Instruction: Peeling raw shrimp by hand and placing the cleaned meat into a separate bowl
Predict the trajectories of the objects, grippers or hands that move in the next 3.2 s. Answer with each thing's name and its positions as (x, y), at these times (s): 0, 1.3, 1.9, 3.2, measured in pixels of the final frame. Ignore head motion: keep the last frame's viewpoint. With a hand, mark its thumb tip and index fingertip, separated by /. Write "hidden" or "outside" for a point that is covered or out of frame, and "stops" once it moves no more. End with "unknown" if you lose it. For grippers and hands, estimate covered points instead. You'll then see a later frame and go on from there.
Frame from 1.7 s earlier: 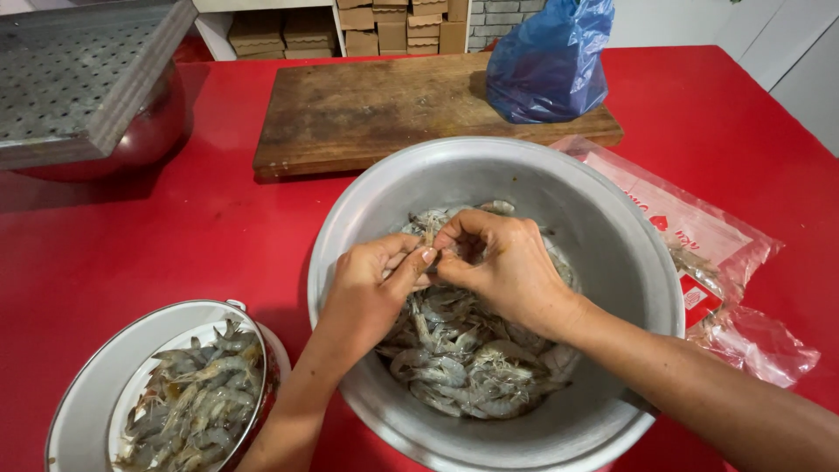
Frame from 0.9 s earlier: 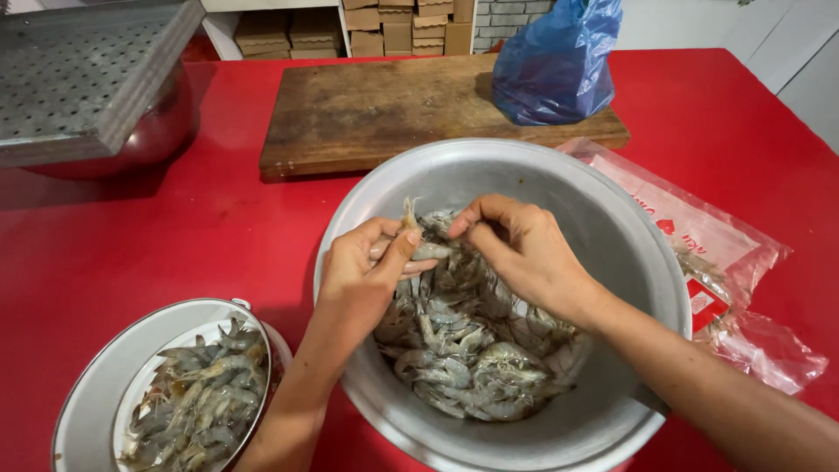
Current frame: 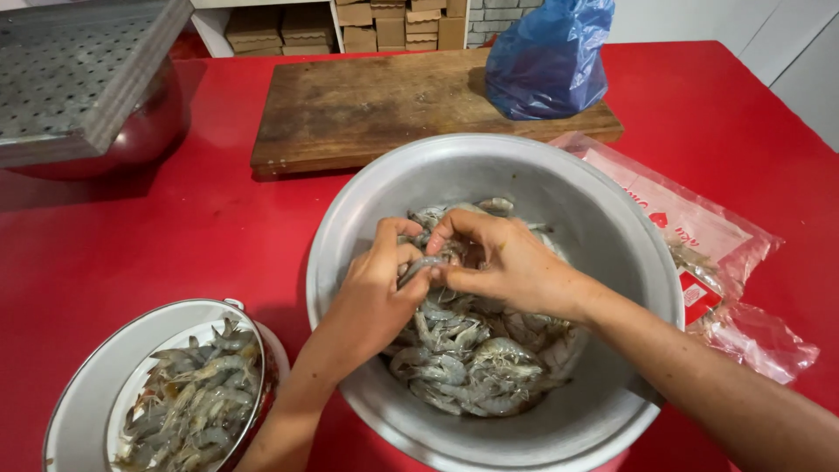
raw grey shrimp: (421, 267) (432, 283) (454, 295) (433, 246)
left hand: (430, 275)/(422, 237) (433, 284)/(414, 307) (431, 297)/(458, 295) (418, 252)/(421, 270)
right hand: (435, 276)/(436, 253) (438, 289)/(451, 285) (466, 280)/(487, 281) (438, 255)/(436, 245)

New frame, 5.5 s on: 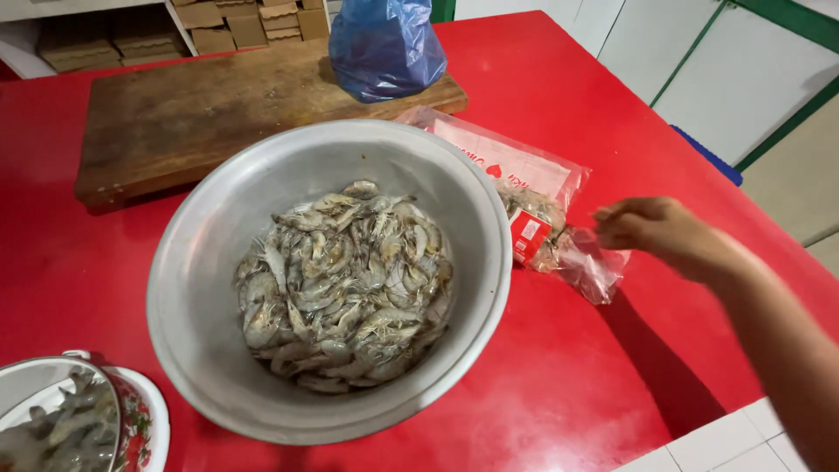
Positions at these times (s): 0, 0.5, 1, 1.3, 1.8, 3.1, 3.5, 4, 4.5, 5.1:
raw grey shrimp: hidden hidden hidden hidden hidden (256, 240) (265, 260) (260, 241) (264, 237) (247, 235)
right hand: (610, 222)/(595, 224) (567, 221)/(556, 204) (600, 172)/(597, 161) (399, 256)/(383, 253) (279, 254)/(280, 258) (277, 252)/(288, 239) (293, 269)/(294, 256) (277, 226)/(272, 232) (274, 240)/(278, 227) (275, 240)/(271, 228)

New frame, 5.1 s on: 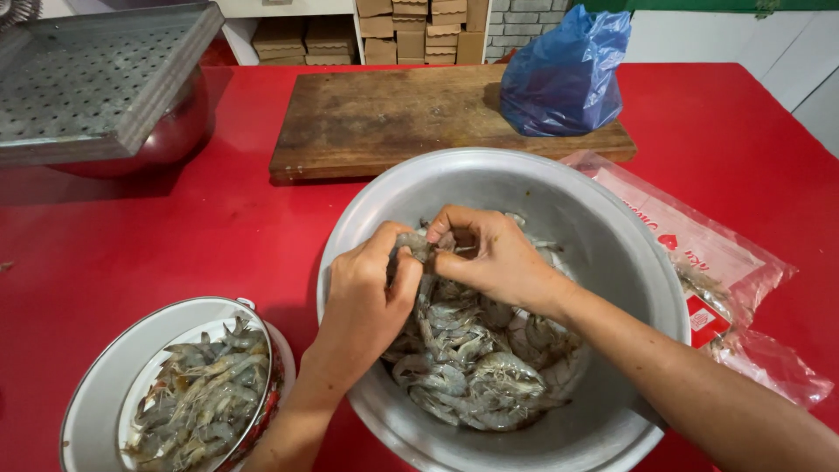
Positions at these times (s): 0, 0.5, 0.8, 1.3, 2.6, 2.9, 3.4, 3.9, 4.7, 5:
raw grey shrimp: (414, 246) (403, 262) (408, 269) (406, 267) (406, 265) (407, 264) (405, 264) (401, 261) (408, 273) (416, 284)
left hand: (404, 250)/(414, 248) (425, 274)/(416, 265) (430, 277)/(424, 271) (445, 281)/(439, 273) (431, 279)/(427, 268) (439, 276)/(431, 260) (433, 274)/(426, 262) (420, 278)/(425, 262) (439, 292)/(422, 266) (427, 296)/(425, 270)
right hand: (433, 257)/(432, 245) (433, 271)/(438, 256) (437, 280)/(442, 266) (439, 277)/(436, 266) (433, 273)/(433, 249) (436, 272)/(433, 245) (437, 278)/(436, 262) (438, 274)/(437, 257) (420, 271)/(424, 263) (440, 281)/(439, 276)

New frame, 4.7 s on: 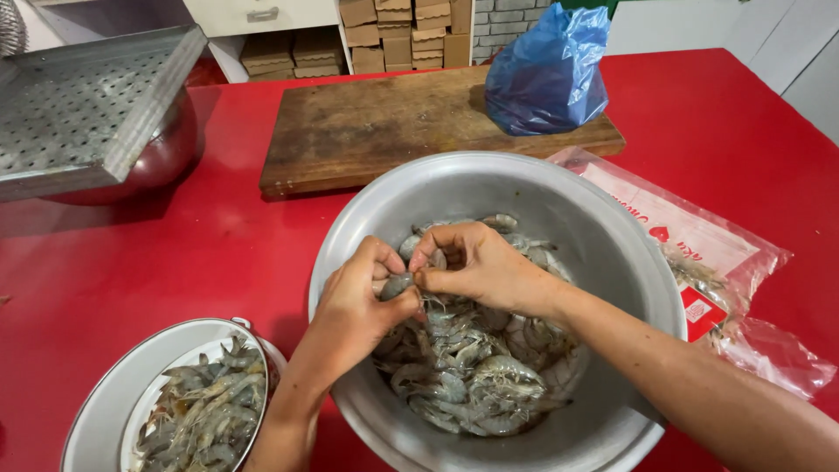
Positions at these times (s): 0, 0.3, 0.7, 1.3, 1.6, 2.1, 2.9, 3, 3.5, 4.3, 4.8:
left hand: (429, 302)/(411, 276) (417, 307)/(413, 281) (417, 290)/(405, 279) (396, 281)/(402, 270) (395, 285)/(403, 270) (407, 277)/(415, 282) (412, 285)/(415, 302) (411, 287)/(415, 302) (409, 283)/(414, 291) (409, 282)/(420, 286) (411, 264)/(429, 271)
right hand: (409, 282)/(412, 273) (429, 291)/(428, 286) (456, 259)/(453, 260) (746, 244)/(713, 196) outside (732, 300)/(725, 298) (438, 284)/(432, 265) (426, 282)/(427, 267) (417, 279)/(426, 266) (428, 279)/(424, 264) (438, 260)/(420, 245)

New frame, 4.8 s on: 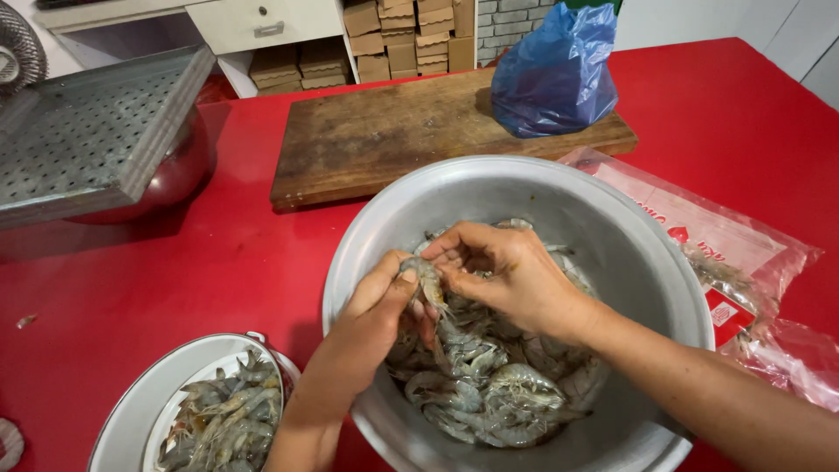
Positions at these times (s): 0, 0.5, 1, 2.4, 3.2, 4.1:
raw grey shrimp: (425, 278) (443, 271) (452, 275) (428, 299) (430, 288) (424, 281)
left hand: (418, 274)/(436, 281) (427, 285)/(447, 249) (427, 287)/(435, 266) (425, 297)/(424, 294) (434, 295)/(438, 279) (423, 298)/(424, 286)
right hand: (444, 270)/(427, 255) (450, 268)/(449, 256) (452, 266)/(451, 252) (459, 299)/(449, 294) (444, 274)/(440, 273) (438, 281)/(438, 278)

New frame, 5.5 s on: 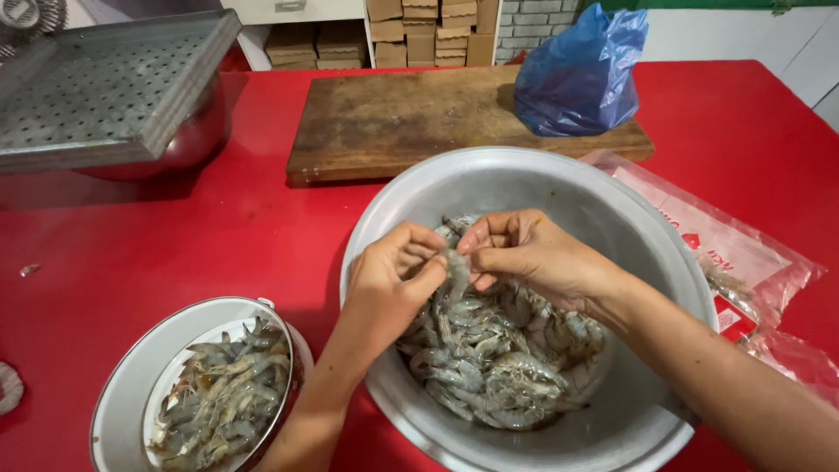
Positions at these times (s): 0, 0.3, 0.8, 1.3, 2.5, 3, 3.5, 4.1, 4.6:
raw grey shrimp: (454, 270) (439, 250) (434, 255) (427, 255) (434, 252) (443, 256) (460, 272) (482, 299) (492, 296)
left hand: (443, 261)/(440, 247) (456, 251)/(444, 264) (446, 259)/(439, 260) (441, 274)/(441, 261) (435, 273)/(442, 245) (448, 272)/(452, 262) (448, 258)/(438, 288) (452, 299)/(480, 294) (474, 278)/(478, 296)
right hand: (465, 263)/(462, 254) (461, 262)/(460, 246) (454, 270)/(458, 259) (457, 257)/(467, 241) (483, 224)/(474, 232) (471, 250)/(466, 241) (466, 254)/(464, 248) (492, 288)/(477, 283) (474, 306)/(469, 306)

